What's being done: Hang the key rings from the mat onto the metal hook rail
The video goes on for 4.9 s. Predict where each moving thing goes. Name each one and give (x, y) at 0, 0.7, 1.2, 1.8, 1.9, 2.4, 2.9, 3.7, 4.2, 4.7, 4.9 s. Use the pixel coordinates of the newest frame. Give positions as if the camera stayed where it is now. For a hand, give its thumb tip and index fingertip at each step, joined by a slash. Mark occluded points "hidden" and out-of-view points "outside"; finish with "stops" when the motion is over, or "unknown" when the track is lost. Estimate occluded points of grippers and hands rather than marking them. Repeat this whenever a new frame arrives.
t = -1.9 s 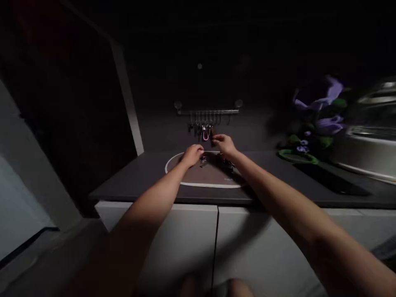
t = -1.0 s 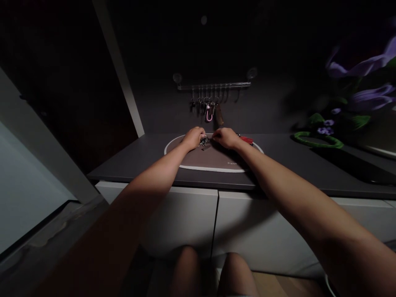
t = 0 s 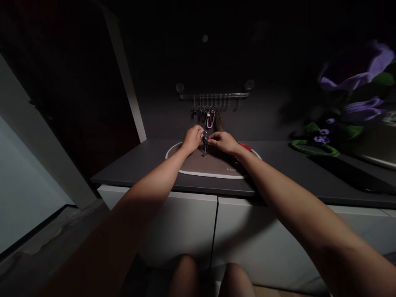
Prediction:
key ring with small metal keys: (205, 143) (206, 143) (210, 141) (219, 135) (221, 133) (224, 116) (223, 115) (222, 119) (221, 123) stops
left hand: (202, 130)/(204, 133) (202, 129)/(204, 131) (207, 132)/(208, 133) (208, 135)/(210, 137) (208, 134)/(210, 137) (209, 136)/(209, 139) (209, 135)/(210, 139) (210, 136)/(210, 140) (222, 148)/(224, 149) (233, 157)/(233, 157) (232, 155)/(231, 157)
right hand: (208, 141)/(207, 140) (212, 133)/(211, 135) (213, 128)/(215, 130) (220, 122)/(221, 125) (222, 121)/(223, 124) (225, 104)/(225, 108) (225, 101)/(224, 103) (224, 109)/(223, 110) (230, 120)/(229, 119) (242, 141)/(237, 138) (241, 142)/(235, 139)

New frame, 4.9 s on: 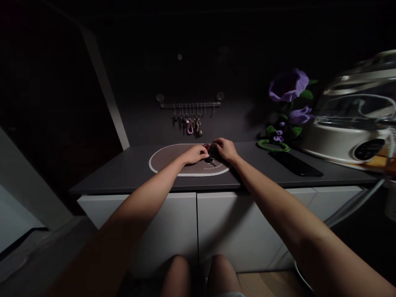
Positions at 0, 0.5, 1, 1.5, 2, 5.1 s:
key ring with black fob: (210, 158) (198, 150) (198, 148) (196, 147) (194, 147) (203, 126)
left hand: (209, 156)/(208, 157) (197, 139)/(195, 141) (195, 138)/(194, 140) (196, 138)/(195, 139) (195, 138)/(195, 139) (193, 138)/(194, 145)
right hand: (215, 143)/(211, 142) (210, 143)/(206, 141) (202, 145)/(201, 145) (202, 149)/(201, 147) (203, 143)/(202, 144) (205, 116)/(206, 117)

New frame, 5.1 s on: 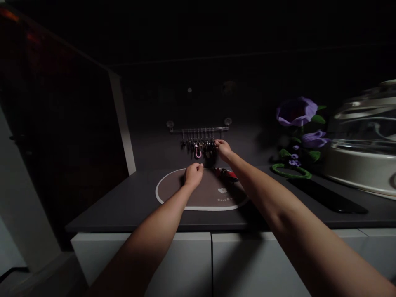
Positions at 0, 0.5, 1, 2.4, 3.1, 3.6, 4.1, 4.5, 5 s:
key ring with braided loop: (223, 173) (223, 173) (223, 173) (219, 177) (214, 178) (210, 179) (210, 177) (213, 174) (222, 168)
left hand: (202, 164)/(203, 172) (205, 165)/(205, 172) (210, 171)/(210, 174) (210, 172)/(211, 172) (213, 169)/(213, 170) (209, 164)/(209, 166) (209, 162)/(209, 165) (210, 163)/(210, 165) (205, 163)/(207, 165)
right hand: (213, 141)/(214, 142) (218, 146)/(218, 144) (227, 167)/(226, 167) (219, 162)/(223, 167) (217, 160)/(219, 166) (215, 166)/(218, 169) (214, 166)/(214, 166) (215, 164)/(216, 165) (222, 153)/(223, 157)

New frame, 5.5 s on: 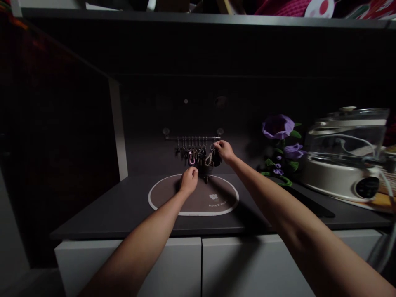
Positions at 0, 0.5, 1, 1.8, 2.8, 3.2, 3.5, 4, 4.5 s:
left hand: (196, 170)/(198, 173) (195, 171)/(197, 173) (195, 171)/(197, 173) (195, 171)/(197, 174) (196, 174)/(197, 175) (198, 178)/(199, 178) (199, 178)/(200, 177) (198, 176)/(199, 177) (196, 171)/(197, 172)
right hand: (214, 143)/(214, 146) (210, 140)/(209, 142) (210, 142)/(209, 142) (211, 147)/(210, 145) (203, 176)/(208, 181) (206, 177)/(209, 181) (208, 174)/(208, 179) (207, 168)/(211, 174) (207, 172)/(208, 177)

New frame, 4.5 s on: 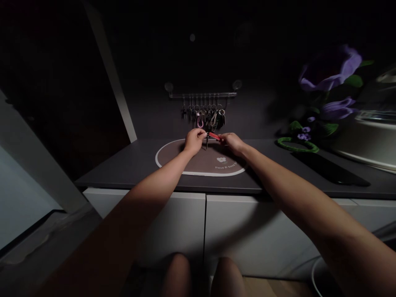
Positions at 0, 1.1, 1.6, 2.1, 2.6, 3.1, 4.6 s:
key ring with red tag: (212, 137) (212, 138) (219, 132) (234, 112) (232, 109) (231, 115) (228, 112)
left hand: (206, 134)/(206, 135) (211, 133)/(210, 134) (211, 134)/(210, 134) (213, 138)/(213, 138) (212, 138)/(212, 138) (209, 138)/(210, 137) (198, 159)/(179, 131)
right hand: (218, 135)/(219, 141) (212, 134)/(213, 135) (220, 128)/(222, 129) (232, 104)/(235, 107) (231, 106)/(232, 104) (232, 115)/(233, 114) (218, 153)/(235, 125)

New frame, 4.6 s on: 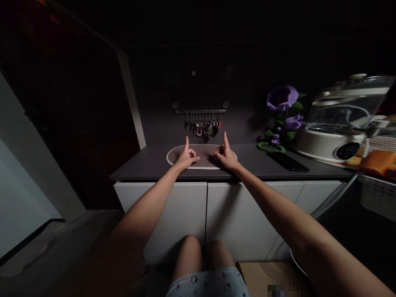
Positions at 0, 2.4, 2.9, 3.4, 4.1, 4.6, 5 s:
key ring with braided loop: (212, 129) hidden hidden (212, 146) hidden hidden hidden
bunch of keys with pink loop: (198, 130) (196, 113) (197, 122) (195, 147) (191, 154) stops
left hand: (200, 158)/(185, 138) (191, 108)/(196, 103) (192, 117)/(194, 115) (190, 138)/(191, 138) (184, 144)/(184, 138) (175, 121)/(177, 138) (175, 136)/(177, 150)

